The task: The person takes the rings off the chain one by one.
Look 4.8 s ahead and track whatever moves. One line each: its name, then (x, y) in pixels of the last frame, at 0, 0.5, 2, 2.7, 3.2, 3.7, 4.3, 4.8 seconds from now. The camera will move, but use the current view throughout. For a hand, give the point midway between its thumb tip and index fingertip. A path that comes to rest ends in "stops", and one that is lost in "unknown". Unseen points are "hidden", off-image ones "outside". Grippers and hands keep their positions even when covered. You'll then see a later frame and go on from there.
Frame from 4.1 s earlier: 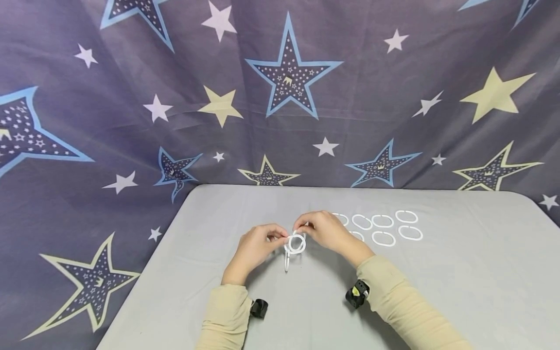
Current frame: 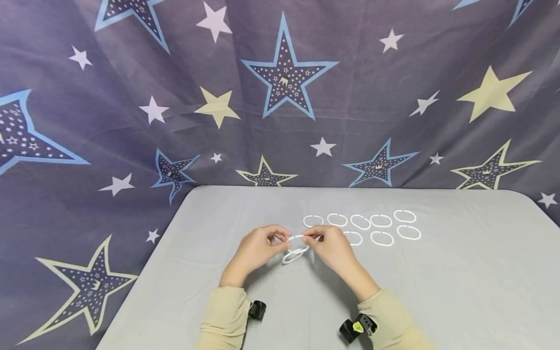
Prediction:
white plastic ring: (297, 244) (297, 242) (302, 243) (297, 246) (296, 248) (297, 251) (295, 255) (305, 247)
white plastic ring: (292, 256) (293, 253) (289, 248) (290, 245) (289, 246) (287, 249) (287, 252) (284, 245)
left hand: (285, 240) (284, 255) (283, 240) (283, 238) (283, 237) (283, 238) (283, 241) (279, 234)

